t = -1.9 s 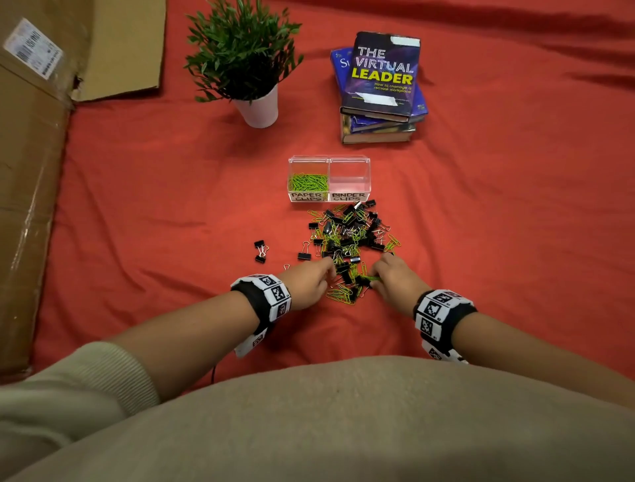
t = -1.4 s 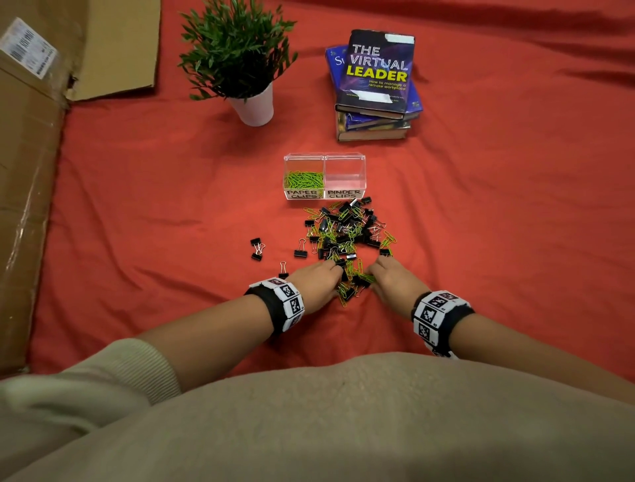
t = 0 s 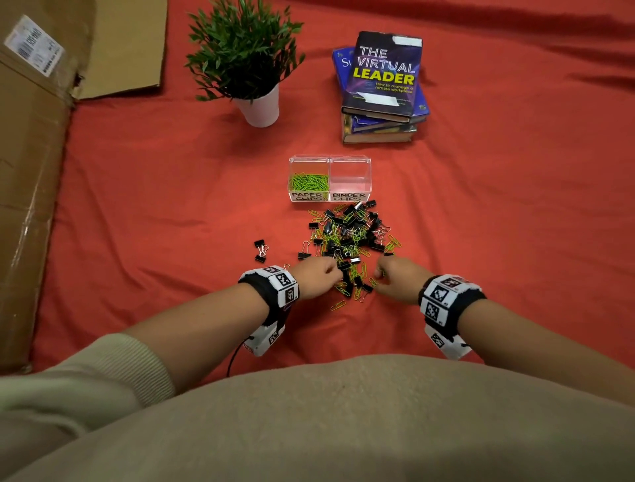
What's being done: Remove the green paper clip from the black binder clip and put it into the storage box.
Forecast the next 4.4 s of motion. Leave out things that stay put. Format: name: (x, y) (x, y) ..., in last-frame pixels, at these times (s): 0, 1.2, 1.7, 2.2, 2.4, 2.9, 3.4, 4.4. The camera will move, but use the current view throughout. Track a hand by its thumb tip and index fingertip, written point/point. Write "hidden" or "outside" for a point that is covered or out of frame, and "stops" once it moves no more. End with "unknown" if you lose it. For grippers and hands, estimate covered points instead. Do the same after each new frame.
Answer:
bunch of green paper clips: (376, 281) (395, 266) hidden hidden hidden hidden (418, 254) (416, 253)
left hand: (341, 273)/(334, 281) (347, 285)/(341, 277) (344, 280)/(341, 274) (332, 251)/(334, 257) (329, 249)/(342, 257) (372, 242)/(359, 256) (355, 265)/(360, 263) (368, 244)/(366, 252)
right hand: (378, 284)/(376, 278) (392, 256)/(380, 253) (392, 283)/(400, 280) (392, 290)/(400, 283) (401, 285)/(405, 284) (406, 287)/(406, 290) (408, 250)/(398, 243) (405, 246)/(399, 244)

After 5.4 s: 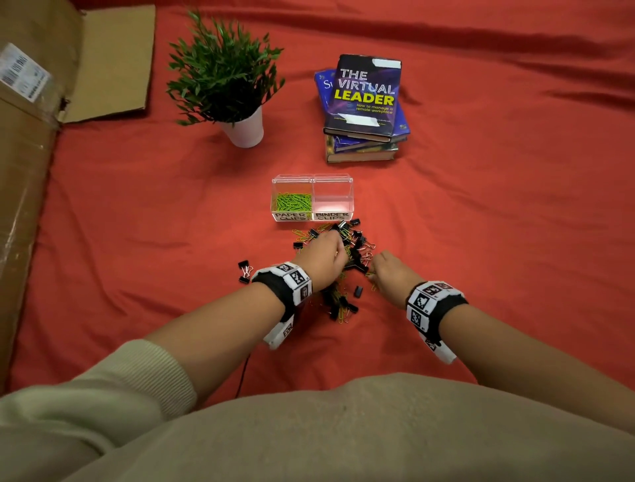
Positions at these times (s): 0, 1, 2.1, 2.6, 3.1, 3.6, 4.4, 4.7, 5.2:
bunch of green paper clips: hidden hidden hidden (371, 291) (371, 279) (342, 284) (335, 292) (337, 293) (342, 294)
left hand: (343, 246)/(341, 253) (270, 199)/(274, 194) (324, 281)/(326, 273) (328, 283)/(323, 274) (322, 288)/(325, 278) (317, 281)/(317, 276) (292, 256)/(301, 267) (303, 283)/(288, 290) (295, 290)/(288, 292)
right hand: (371, 275)/(373, 270) (293, 193)/(298, 200) (369, 288)/(373, 282) (373, 293)/(377, 285) (376, 280)/(368, 276) (339, 285)/(349, 290) (332, 294)/(347, 281) (337, 296)/(341, 282) (344, 296)/(346, 295)

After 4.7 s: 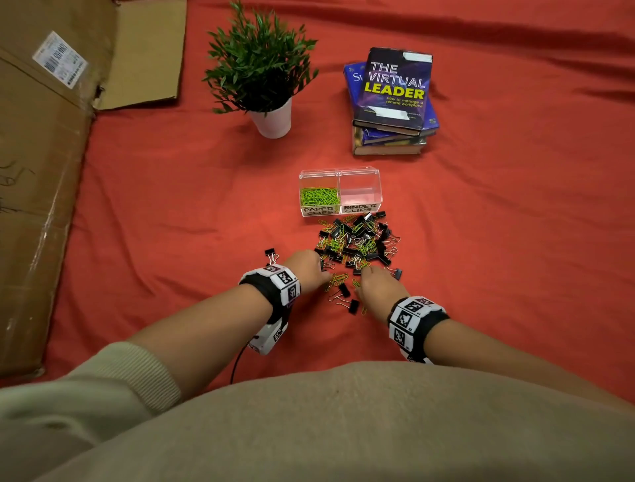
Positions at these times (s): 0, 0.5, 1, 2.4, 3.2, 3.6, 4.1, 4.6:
bunch of green paper clips: (362, 283) (367, 284) (380, 268) (387, 279) (366, 297) hidden hidden hidden
left hand: (329, 272)/(314, 278) (321, 278)/(313, 280) (323, 252)/(328, 251) (326, 254)/(335, 258) (340, 271)/(336, 264) (337, 269)/(331, 270) (311, 243)/(309, 249) (318, 184)/(323, 189)
right hand: (362, 286)/(365, 274) (369, 286)/(371, 286) (377, 256)/(373, 262) (382, 275)/(372, 275) (370, 298)/(377, 300) (374, 272)/(377, 280) (321, 182)/(316, 183) (365, 264)/(373, 274)

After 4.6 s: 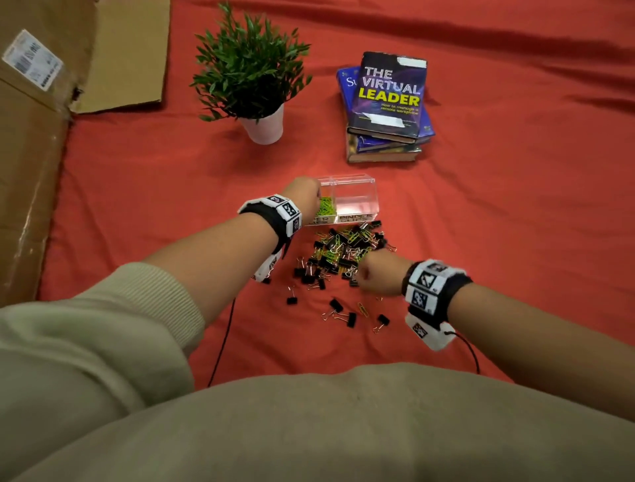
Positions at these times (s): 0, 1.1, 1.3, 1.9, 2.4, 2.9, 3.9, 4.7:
left hand: (314, 195)/(318, 199) (338, 275)/(338, 265) (338, 283)/(339, 274) (323, 260)/(332, 249) (322, 265)/(319, 258) (305, 250)/(303, 248) (300, 251)/(309, 246) (299, 240)/(303, 239)
right hand: (363, 277)/(372, 288) (377, 277)/(367, 270) (378, 253)/(371, 254) (374, 263)/(366, 253) (355, 261)/(347, 253) (352, 257)/(350, 251) (346, 269)/(345, 269) (322, 198)/(316, 193)

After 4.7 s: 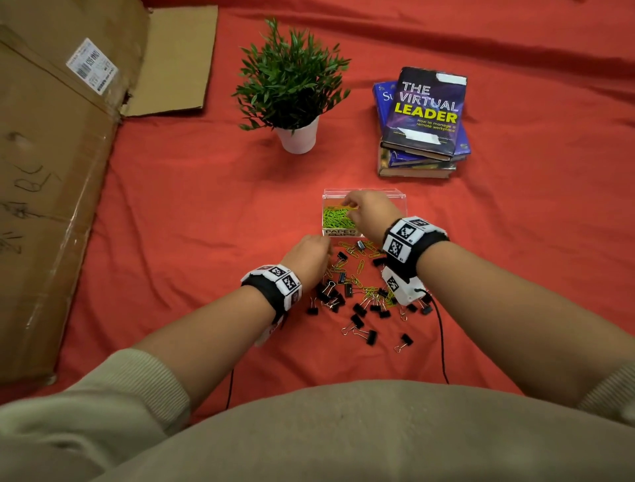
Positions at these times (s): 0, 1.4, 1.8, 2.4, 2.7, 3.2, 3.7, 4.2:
left hand: (325, 252)/(329, 250) (319, 270)/(323, 265) (329, 252)/(343, 247) (324, 256)/(325, 256) (327, 255)/(337, 247) (335, 270)/(336, 265) (334, 266)/(333, 261) (326, 255)/(336, 262)
right hand: (351, 211)/(345, 205) (363, 274)/(357, 271) (379, 266)/(370, 268) (379, 259)/(380, 249) (384, 261)/(381, 249) (390, 255)/(381, 251) (373, 279)/(383, 284) (370, 273)/(373, 272)

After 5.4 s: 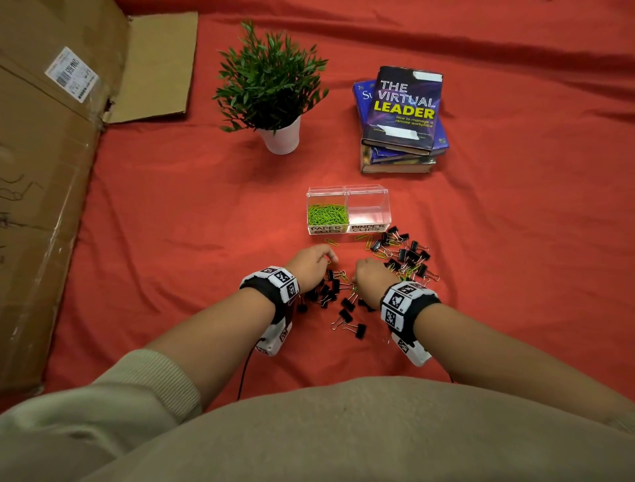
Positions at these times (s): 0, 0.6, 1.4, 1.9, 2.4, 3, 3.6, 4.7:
bunch of green paper clips: hidden (377, 270) hidden hidden hidden (361, 257) hidden (375, 250)
left hand: (320, 258)/(335, 262) (326, 271)/(325, 261) (329, 275)/(327, 271) (315, 252)/(327, 245) (343, 259)/(340, 261) (341, 277)/(339, 269) (325, 248)/(335, 249) (327, 252)/(327, 247)
right hand: (363, 287)/(360, 270) (366, 258)/(363, 264) (362, 262)/(355, 265) (356, 271)/(362, 280) (358, 279)/(364, 270) (362, 261)/(355, 255) (367, 249)/(357, 235) (363, 253)/(366, 254)

